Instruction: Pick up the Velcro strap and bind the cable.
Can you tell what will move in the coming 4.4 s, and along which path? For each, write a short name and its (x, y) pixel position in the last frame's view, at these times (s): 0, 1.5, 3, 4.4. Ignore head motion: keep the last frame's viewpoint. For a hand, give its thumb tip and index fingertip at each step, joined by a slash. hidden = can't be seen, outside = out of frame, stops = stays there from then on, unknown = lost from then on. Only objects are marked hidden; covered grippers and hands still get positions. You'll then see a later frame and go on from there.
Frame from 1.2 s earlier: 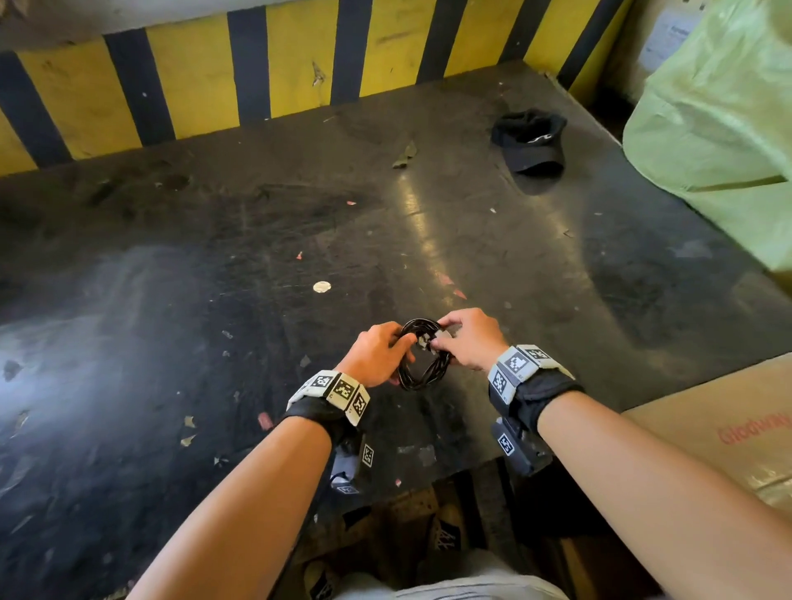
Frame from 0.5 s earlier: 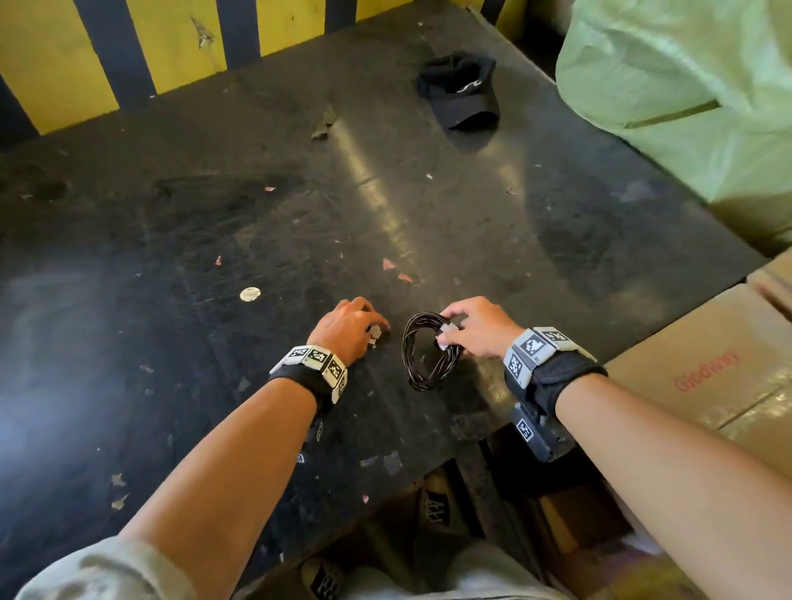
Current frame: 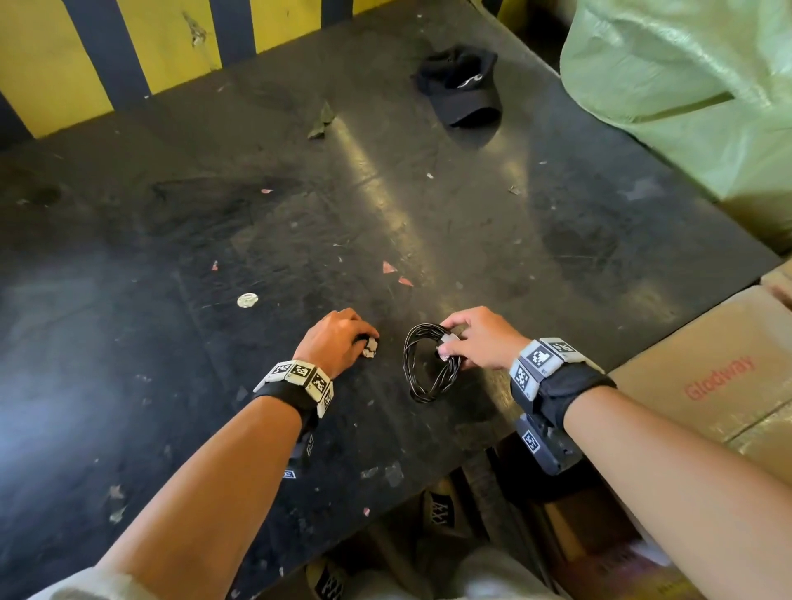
coiled black cable: (431, 362) (402, 374) (381, 373) (370, 384)
small black and white Velcro strap: (369, 346) (365, 369) (347, 378) (358, 399)
left hand: (364, 340)/(377, 333) (371, 379)/(363, 380) (350, 381)/(353, 379) (355, 401)/(339, 391)
right hand: (439, 354)/(438, 333) (406, 364)/(409, 346) (389, 358)/(388, 342) (379, 367)/(379, 354)

